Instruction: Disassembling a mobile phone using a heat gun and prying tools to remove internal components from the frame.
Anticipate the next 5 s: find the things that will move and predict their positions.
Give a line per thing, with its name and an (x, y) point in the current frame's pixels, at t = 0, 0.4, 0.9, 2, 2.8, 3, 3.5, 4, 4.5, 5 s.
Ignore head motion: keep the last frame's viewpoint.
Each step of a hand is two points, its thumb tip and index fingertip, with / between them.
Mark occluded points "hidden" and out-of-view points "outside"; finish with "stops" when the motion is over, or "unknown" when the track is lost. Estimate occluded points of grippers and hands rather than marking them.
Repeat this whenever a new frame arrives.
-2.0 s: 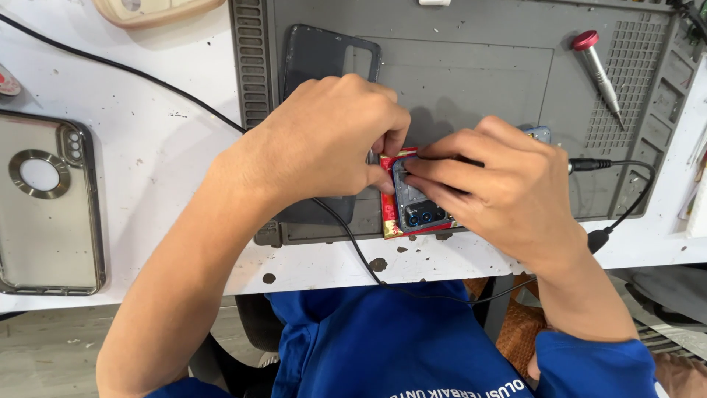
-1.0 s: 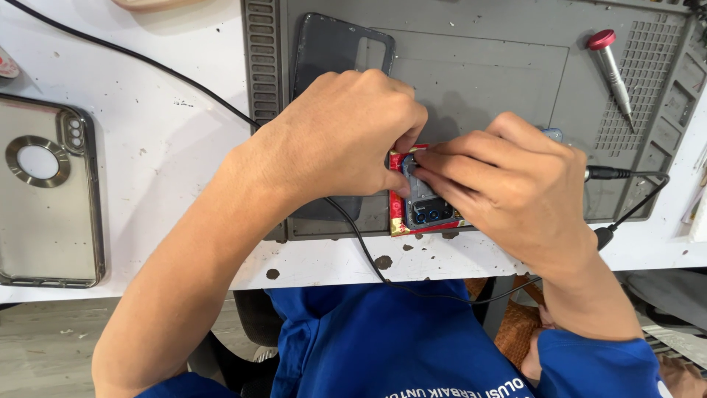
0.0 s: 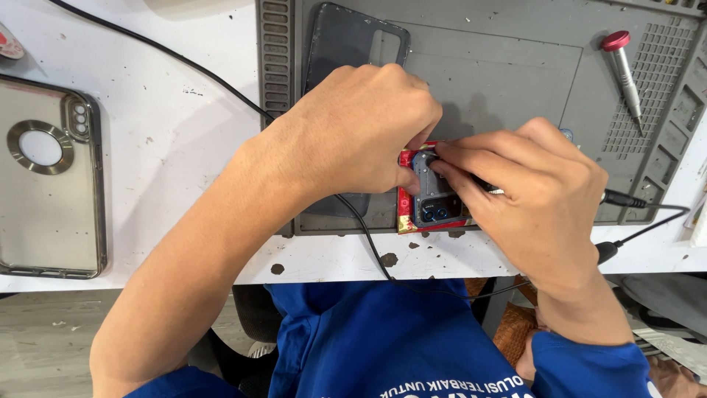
black corded pen-shaped rotary tool: (519, 182) (520, 178) (521, 167) (520, 174) (516, 173) (514, 172) (517, 173) (514, 176) stops
left hand: (409, 193)/(396, 149) (409, 193)/(394, 148) (375, 140)/(391, 152) (417, 147)/(402, 164) (400, 132)/(379, 154) (413, 141)/(385, 158) (394, 132)/(374, 155) (373, 131)/(370, 155) (393, 139)/(394, 152) (416, 126)/(405, 131)
right hand: (442, 139)/(443, 149) (441, 137)/(441, 152) (433, 158)/(435, 168) (430, 169)/(436, 178) (428, 171)/(437, 180) (427, 174)/(437, 180) (426, 170)/(441, 182) (430, 159)/(438, 177) (423, 167)/(439, 184) (424, 166)/(440, 187)

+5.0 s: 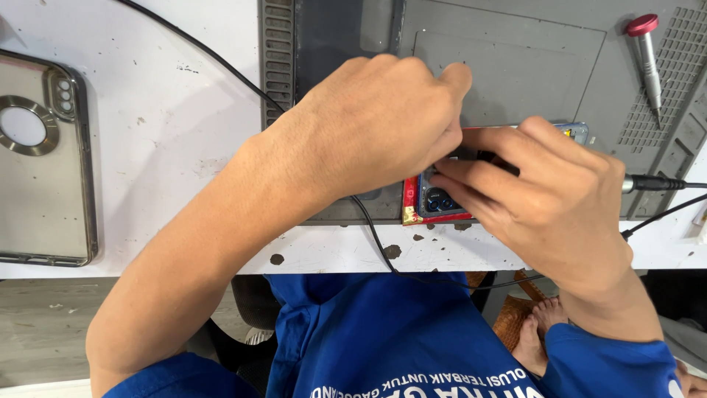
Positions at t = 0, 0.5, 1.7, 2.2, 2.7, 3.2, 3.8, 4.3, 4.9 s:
opened smartphone with exposed battery: (497, 168) (498, 170) (497, 169) (497, 168) (498, 169) (497, 166) (496, 171) (511, 165) (515, 166)
black corded pen-shaped rotary tool: (532, 168) (535, 168) (535, 169) (532, 166) (533, 167) (537, 159) (619, 137) (652, 180) (652, 191)
left hand: (429, 108)/(417, 113) (388, 94)/(418, 102) (428, 120)/(410, 128) (428, 121)/(411, 125) (428, 121)/(408, 129) (392, 107)/(405, 126) (442, 78)/(422, 72) (464, 129)/(479, 131) (457, 138)/(437, 140)
right hand: (436, 151)/(453, 174) (442, 155)/(452, 180) (444, 161)/(450, 187) (439, 167)/(444, 193) (437, 163)/(441, 183) (428, 156)/(446, 165) (551, 95)/(559, 87) (621, 145)/(628, 126) (622, 161)/(629, 151)

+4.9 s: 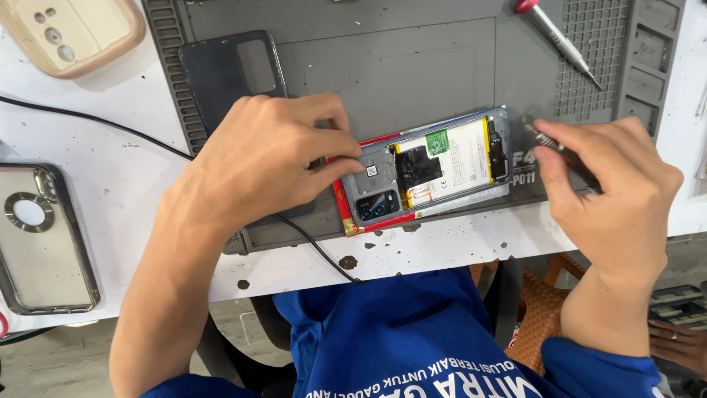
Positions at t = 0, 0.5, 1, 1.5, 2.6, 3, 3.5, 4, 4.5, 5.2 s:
opened smartphone with exposed battery: (426, 168) (429, 165) (428, 169) (428, 169) (428, 176) (429, 193) (430, 165) (429, 164) (428, 170) (424, 172)
black corded pen-shaped rotary tool: (577, 164) (521, 160) (514, 163) (515, 159) (516, 165) (517, 180) (521, 151) (531, 172) (515, 189) (496, 187)
left hand: (355, 156)/(338, 161) (327, 159)/(359, 145) (342, 146)/(409, 125) (379, 152)/(396, 126) (414, 168)/(379, 142) (411, 173)/(377, 153) (385, 151)/(376, 130) (330, 157)/(332, 152) (313, 188)/(365, 152) (340, 170)/(358, 177)
right hand: (543, 139)/(543, 129) (472, 144)/(480, 127) (457, 156)/(473, 135) (458, 154)/(472, 130) (466, 169)/(471, 138) (483, 181)/(475, 163) (465, 149)/(478, 136) (501, 142)/(483, 144) (454, 162)/(465, 157) (437, 162)/(442, 150)

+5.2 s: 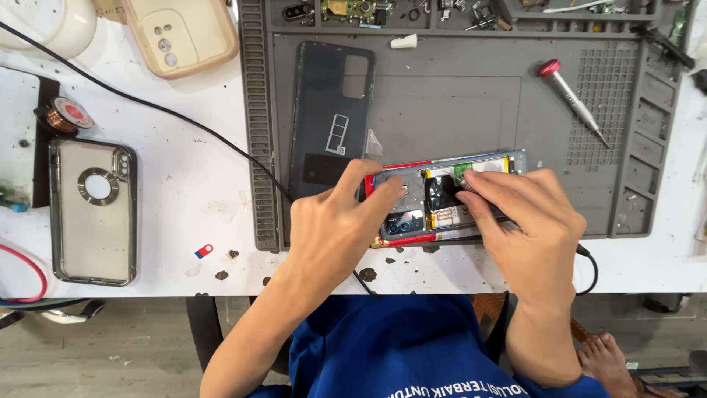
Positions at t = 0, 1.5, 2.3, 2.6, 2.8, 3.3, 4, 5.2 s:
black corded pen-shaped rotary tool: (515, 214) (481, 207) (480, 204) (490, 235) (483, 239) (482, 237) (475, 239) (467, 250)
left hand: (374, 183)/(391, 190) (383, 183)/(377, 175) (384, 186)/(377, 176) (389, 191)/(377, 176) (395, 197)/(378, 176) (394, 194)/(378, 177) stops
right hand: (462, 187)/(469, 176) (425, 170)/(417, 168) (420, 167)/(412, 173) (425, 221)/(422, 232) (423, 220)/(421, 232) (422, 223)/(424, 232) (418, 225)/(418, 233) (405, 230)/(412, 236)

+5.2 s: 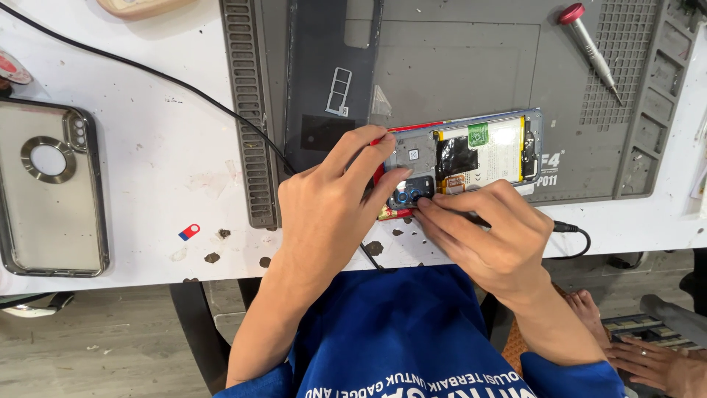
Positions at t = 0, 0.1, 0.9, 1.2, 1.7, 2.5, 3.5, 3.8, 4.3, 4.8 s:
opened smartphone with exposed battery: (463, 160) (462, 160) (461, 159) (463, 159) (461, 160) (463, 161) (467, 70) (466, 71) (464, 75) (464, 77)
black corded pen-shaped rotary tool: (486, 218) (485, 219) (477, 225) (473, 226) (475, 224) (515, 261) (541, 211) (523, 203) stops
flat red and white packet: (457, 166) (457, 166) (457, 166) (457, 166) (457, 166) (472, 172) (482, 88) (475, 89) stops
left hand: (402, 158)/(388, 144) (404, 159)/(388, 145) (402, 157)/(388, 143) (402, 157)/(388, 142) (402, 158)/(387, 146) (465, 163)/(444, 118) (475, 80)/(429, 42) (487, 92)/(424, 54) (482, 92)/(424, 60) (480, 92)/(423, 62)
right hand: (416, 200)/(425, 205) (415, 200)/(424, 208) (415, 201)/(421, 212) (414, 201)/(416, 210) (419, 200)/(419, 209) (474, 239)/(482, 236) (479, 180)/(494, 177) (464, 172)/(473, 172) stops

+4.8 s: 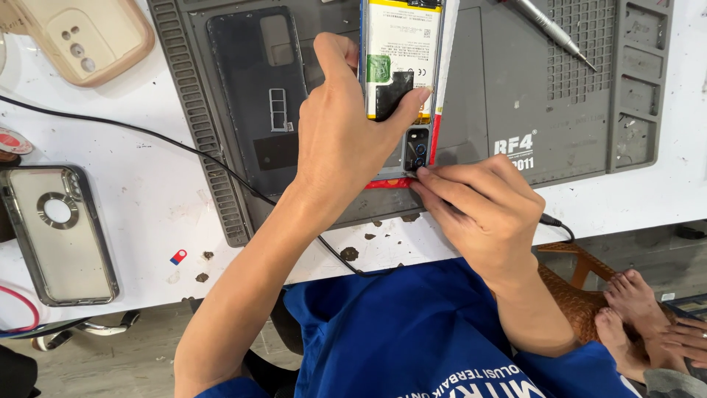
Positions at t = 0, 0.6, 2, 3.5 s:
right hand: (416, 174)/(422, 176) (419, 173)/(425, 177) (427, 169)/(431, 175) (429, 170)/(434, 179)

